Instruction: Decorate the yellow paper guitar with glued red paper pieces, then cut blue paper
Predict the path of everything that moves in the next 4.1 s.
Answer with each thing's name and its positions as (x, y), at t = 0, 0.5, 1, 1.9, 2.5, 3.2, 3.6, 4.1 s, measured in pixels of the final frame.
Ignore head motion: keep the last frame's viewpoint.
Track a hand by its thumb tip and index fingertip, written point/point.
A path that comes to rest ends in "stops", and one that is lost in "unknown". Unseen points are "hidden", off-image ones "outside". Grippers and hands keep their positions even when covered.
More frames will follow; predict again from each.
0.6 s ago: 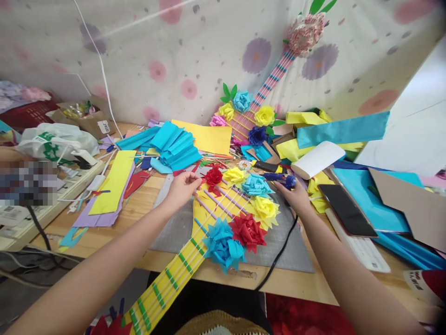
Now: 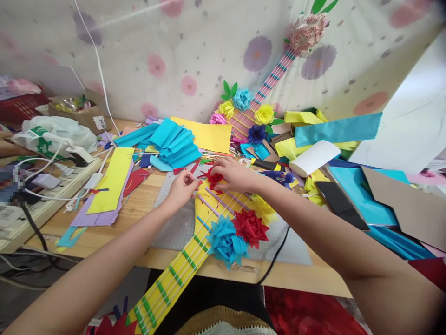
left hand: (202, 181)/(193, 180) (200, 180)/(192, 180) (198, 179)/(190, 179) (210, 180)/(205, 176) (212, 179)/(209, 175) (217, 182)/(212, 169) (218, 181)/(211, 168) (205, 165)/(199, 156)
right hand: (216, 187)/(212, 177) (211, 181)/(208, 178) (210, 182)/(206, 179) (220, 177)/(218, 178) (221, 177)/(219, 177) (221, 177)/(219, 177) (221, 177)/(217, 175) (227, 168)/(225, 155)

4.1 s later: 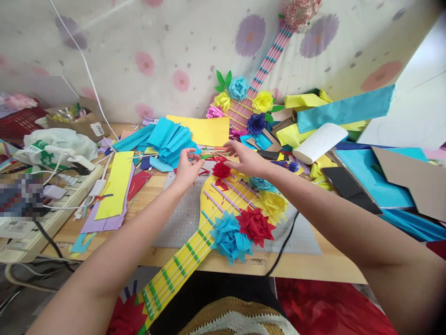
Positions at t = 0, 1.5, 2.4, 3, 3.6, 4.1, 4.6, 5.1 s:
blue hot glue gun: (286, 166) (286, 166) (286, 168) (289, 146) (259, 157) (260, 160) (247, 166) (246, 167)
left hand: (204, 163)/(197, 154) (222, 187)/(223, 188) (216, 182)/(212, 178) (215, 176)/(213, 177) (223, 181)/(217, 186) (221, 182)/(213, 184) stops
right hand: (226, 164)/(223, 150) (322, 148)/(328, 148) (276, 177)/(282, 178) (279, 159)/(276, 158) (254, 168)/(251, 162) (256, 170)/(253, 165) (244, 178)/(241, 172) (242, 178)/(240, 173)

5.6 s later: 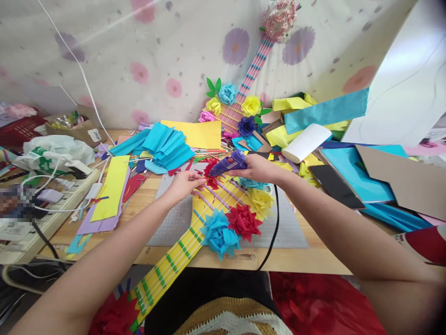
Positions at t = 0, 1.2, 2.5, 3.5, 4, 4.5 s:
blue hot glue gun: (230, 164) (277, 167) (267, 164) stops
small red paper flower: (210, 168) (210, 168) (210, 168) (217, 169) (221, 169) (222, 168)
left hand: (211, 181)/(204, 182) (206, 177)/(203, 177) (197, 170)/(194, 169) (205, 171)/(197, 165) (212, 172)/(207, 162) (214, 167)/(212, 163)
right hand: (227, 174)/(229, 172) (268, 171)/(274, 175) (231, 164)/(232, 159) (216, 170)/(209, 164) (220, 170)/(214, 163) (221, 169)/(215, 164)

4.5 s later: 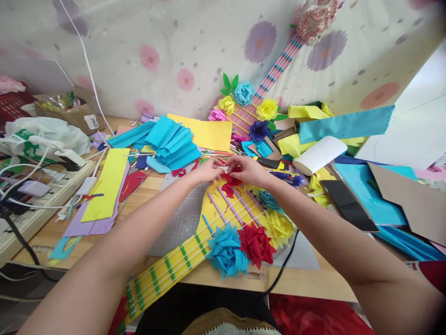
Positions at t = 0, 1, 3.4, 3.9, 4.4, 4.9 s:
blue hot glue gun: (289, 178) (289, 178) (291, 181) (310, 168) (292, 171) (264, 175)
left hand: (224, 172)/(222, 167) (226, 177)/(222, 163) (226, 187)/(226, 185) (225, 184)/(219, 180) (227, 181)/(220, 178) (224, 178)/(221, 178)
right hand: (232, 175)/(226, 169) (232, 175)/(225, 164) (286, 193)/(286, 186) (293, 176)/(296, 178) unknown

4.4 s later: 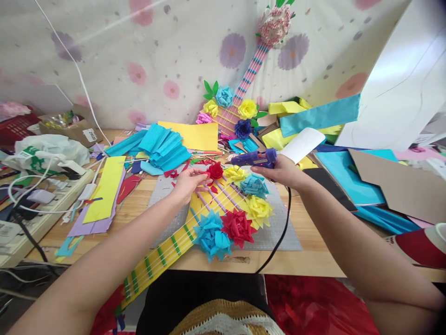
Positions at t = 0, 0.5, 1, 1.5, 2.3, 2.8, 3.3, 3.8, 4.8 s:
blue hot glue gun: (264, 161) (236, 166) (234, 166) (235, 165) (235, 165) (253, 160) (286, 176) (281, 176) (280, 175)

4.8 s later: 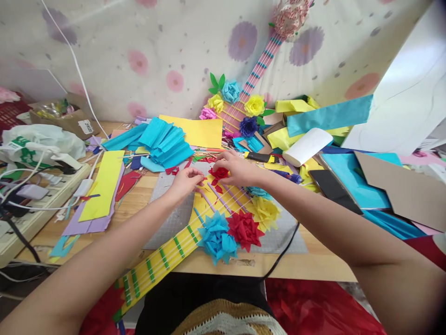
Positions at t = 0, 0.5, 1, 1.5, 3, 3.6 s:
left hand: (207, 177)/(204, 176) (205, 183)/(203, 177) (213, 181)/(212, 177) (216, 181)/(215, 177) (217, 177)/(209, 166) (211, 170)/(203, 161)
right hand: (219, 182)/(214, 175) (215, 176)/(214, 176) (221, 173)/(216, 176) stops

